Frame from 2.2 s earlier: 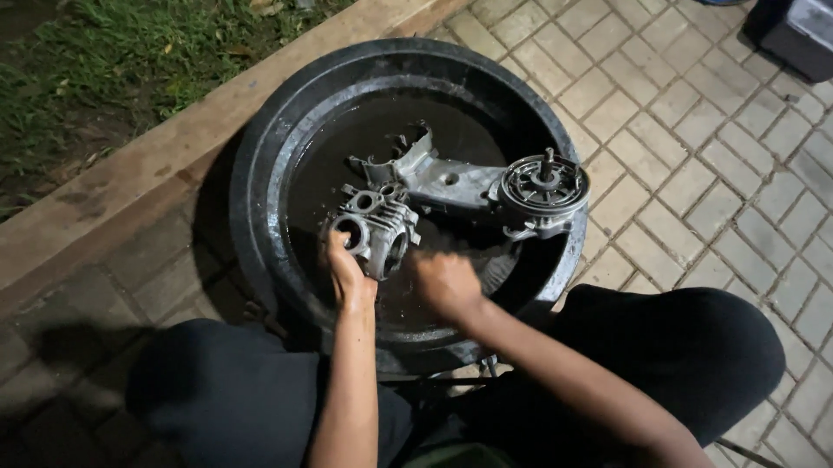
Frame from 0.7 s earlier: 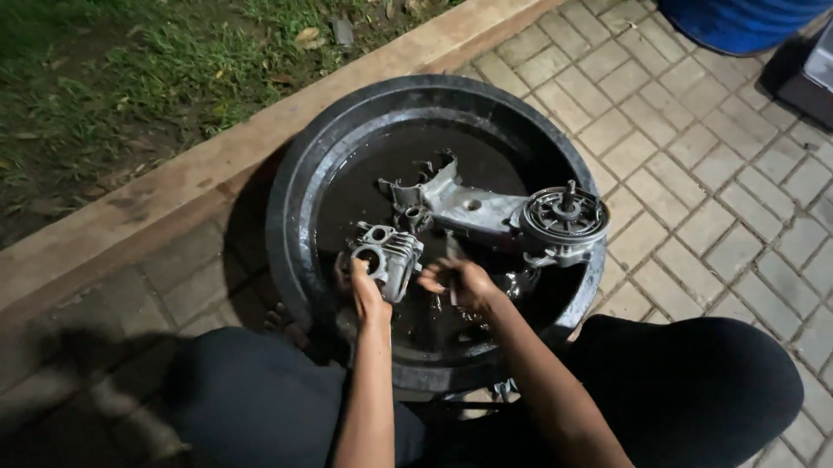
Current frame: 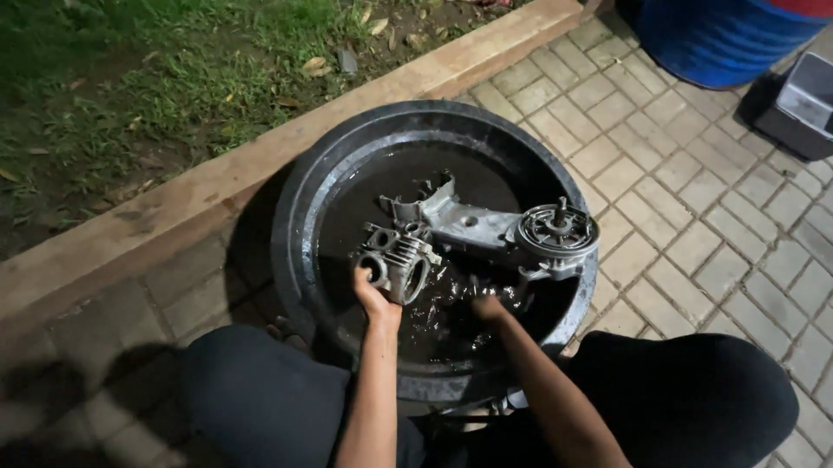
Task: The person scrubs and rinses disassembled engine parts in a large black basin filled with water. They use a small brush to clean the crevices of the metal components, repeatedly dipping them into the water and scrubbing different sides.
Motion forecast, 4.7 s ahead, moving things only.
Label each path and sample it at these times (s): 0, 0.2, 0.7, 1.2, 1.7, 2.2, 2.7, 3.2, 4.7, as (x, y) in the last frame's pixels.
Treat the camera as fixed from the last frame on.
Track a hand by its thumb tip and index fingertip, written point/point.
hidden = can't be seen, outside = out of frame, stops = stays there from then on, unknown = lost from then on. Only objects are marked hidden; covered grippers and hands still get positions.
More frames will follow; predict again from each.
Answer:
finned metal cylinder head: (396, 264) (394, 275) (424, 275) (440, 211) (394, 227) (441, 258) (412, 233) (426, 217) (381, 237)
small toothbrush-style brush: (448, 253) (447, 246) (450, 246) (453, 246) (457, 246) hidden hidden hidden (426, 283)
left hand: (366, 260)/(369, 254) (378, 267)/(373, 260) (405, 255)/(408, 255) (450, 252)/(400, 155) (372, 231)/(350, 186) (444, 242)/(440, 196) (368, 208)/(392, 186) (415, 227)/(423, 227) (359, 247)/(361, 234)
right hand: (464, 284)/(458, 291) (444, 250)/(441, 267) (435, 301)/(435, 257) (456, 253)/(467, 253) (455, 255)/(449, 268) (482, 229)/(437, 257) (464, 225)/(437, 250) (474, 208)/(444, 243) (441, 302)/(444, 304)

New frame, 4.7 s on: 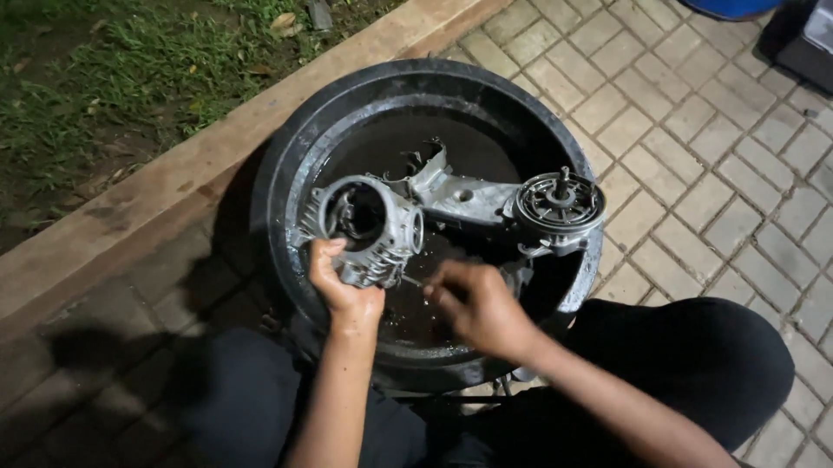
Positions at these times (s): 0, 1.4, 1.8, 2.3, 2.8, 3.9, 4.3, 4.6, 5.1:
left hand: (339, 243)/(341, 226) (354, 237)/(354, 242) (356, 226)/(354, 229) (339, 237)/(342, 224) (341, 235)/(346, 220) (342, 230)/(348, 224) (335, 242)/(342, 224) (333, 238)/(338, 218) (342, 234)/(345, 223)
right hand: (431, 301)/(435, 303) (438, 297)/(430, 292) (433, 291)/(433, 295) (428, 288)/(429, 292) (429, 293)/(429, 294) (430, 294)/(428, 296) (430, 284)/(438, 299) (430, 275)/(433, 301) (431, 302)/(428, 301)

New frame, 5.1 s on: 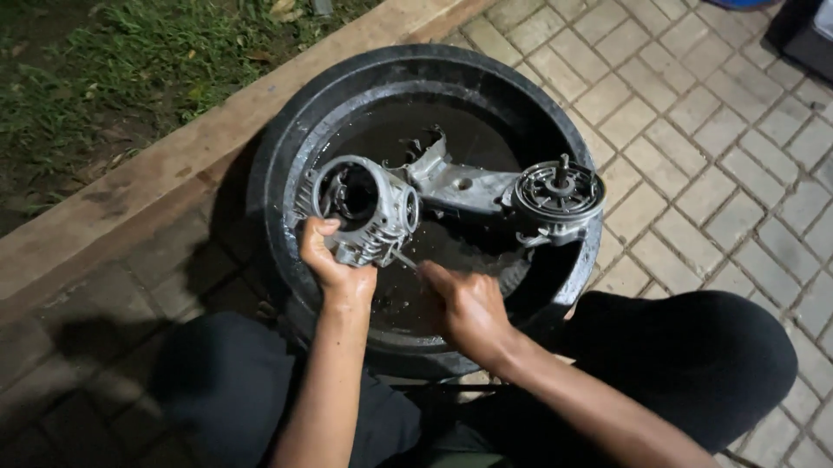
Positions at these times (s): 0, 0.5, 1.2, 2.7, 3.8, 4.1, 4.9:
left hand: (334, 216)/(338, 205) (336, 212)/(342, 216) (330, 211)/(340, 210) (348, 218)/(355, 214) (336, 217)/(339, 208) (338, 220)/(340, 201) (341, 208)/(348, 215)
right hand: (424, 286)/(422, 285) (426, 282)/(423, 279) (421, 268)/(412, 270) (424, 263)/(430, 284) (444, 277)/(420, 256) (411, 275)/(412, 284) (408, 261)/(402, 287)

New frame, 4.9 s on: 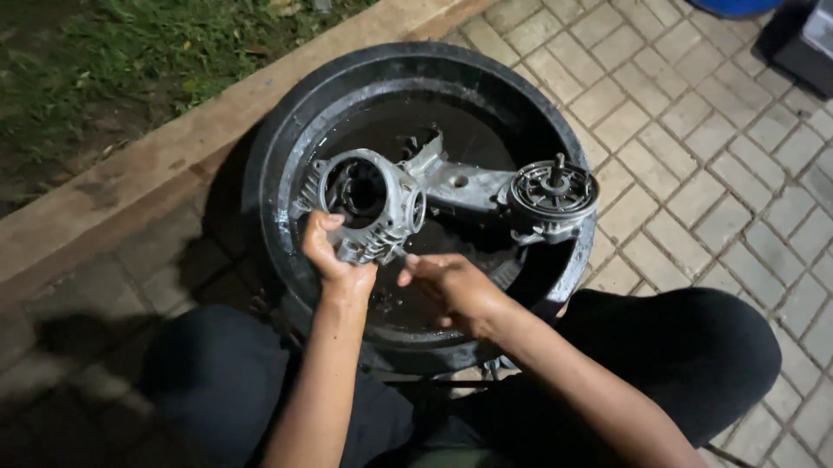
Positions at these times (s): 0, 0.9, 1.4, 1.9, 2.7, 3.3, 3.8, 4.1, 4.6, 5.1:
finned metal cylinder head: (363, 205) (354, 231) (363, 232) (354, 221) (374, 185) (376, 208) (354, 213) stops
small toothbrush-style brush: (406, 257) (439, 252) (438, 238) (437, 217) (464, 243) (446, 217) (419, 255) (406, 259) (404, 262) (398, 267)
left hand: (340, 203)/(347, 210) (346, 236)/(349, 229) (351, 237)/(353, 229) (342, 231)/(342, 217) (365, 193)/(362, 179) (354, 193)/(353, 183) (339, 217)/(333, 206) stops
right hand: (406, 257)/(400, 282) (426, 250)/(431, 260) (451, 264)/(446, 273) (437, 223)/(435, 225) (486, 269)/(492, 273) (467, 234)/(473, 263) (449, 285)/(429, 258) (436, 292)/(414, 252) (429, 292)/(412, 257) (434, 301)/(409, 252)

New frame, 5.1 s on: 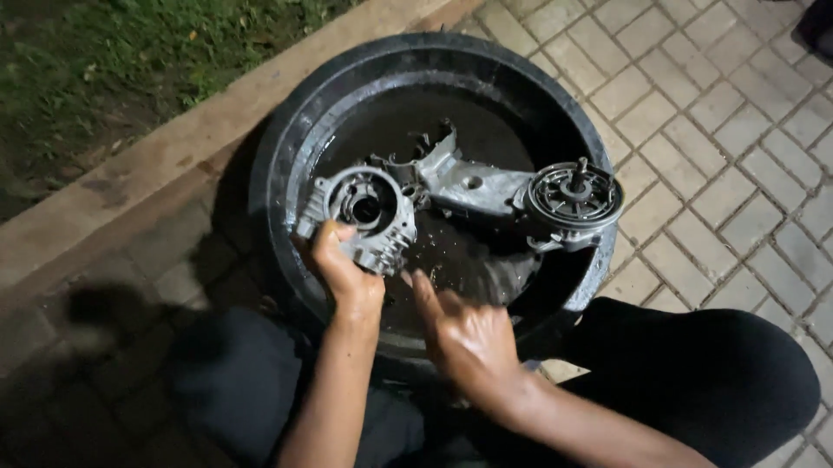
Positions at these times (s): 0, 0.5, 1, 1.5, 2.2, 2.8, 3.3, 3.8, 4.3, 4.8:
finned metal cylinder head: (359, 217) (357, 204) (355, 211) (344, 212) (343, 210) (355, 208) (350, 210) (351, 214) (359, 212) (359, 215)
small toothbrush-style brush: (406, 277) (409, 254) (407, 273) (425, 256) (407, 261) (411, 257) (411, 262) (407, 268) (413, 260) (411, 263)
left hand: (349, 224)/(340, 207) (349, 212)/(349, 200) (349, 208)/(346, 200) (337, 211)/(332, 198) (336, 213)/(332, 205) (349, 213)/(346, 202) (341, 216)/(337, 201) (346, 207)/(346, 199) (346, 212)/(348, 198) (356, 204)/(352, 203)
right hand: (442, 313)/(418, 263) (431, 311)/(418, 255) (438, 320)/(420, 271) (441, 279)/(437, 286) (418, 278)/(401, 267) (421, 276)/(406, 262) (425, 288)/(426, 280) (422, 294)/(431, 295) (431, 289)/(441, 287) (429, 295)/(438, 292)

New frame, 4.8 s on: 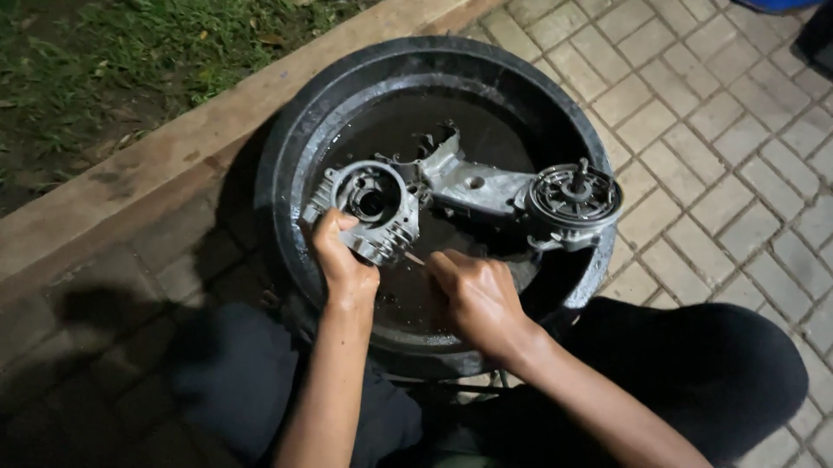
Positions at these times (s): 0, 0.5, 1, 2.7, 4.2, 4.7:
finned metal cylinder head: (364, 211) (359, 212) (360, 210) (359, 226) (482, 185) (451, 266)
small toothbrush-style brush: (414, 259) (421, 265) (408, 267) hidden (555, 148) (503, 249)
left hand: (362, 199)/(359, 199) (350, 221)/(344, 205) (350, 220)/(329, 200) (347, 227)/(344, 214) (519, 191)/(470, 166) (457, 258)/(416, 247)
right hand: (431, 291)/(440, 287) (437, 294)/(446, 288) (432, 300)/(433, 298) (486, 266)/(488, 266) (526, 157)/(502, 171) (475, 251)/(462, 265)

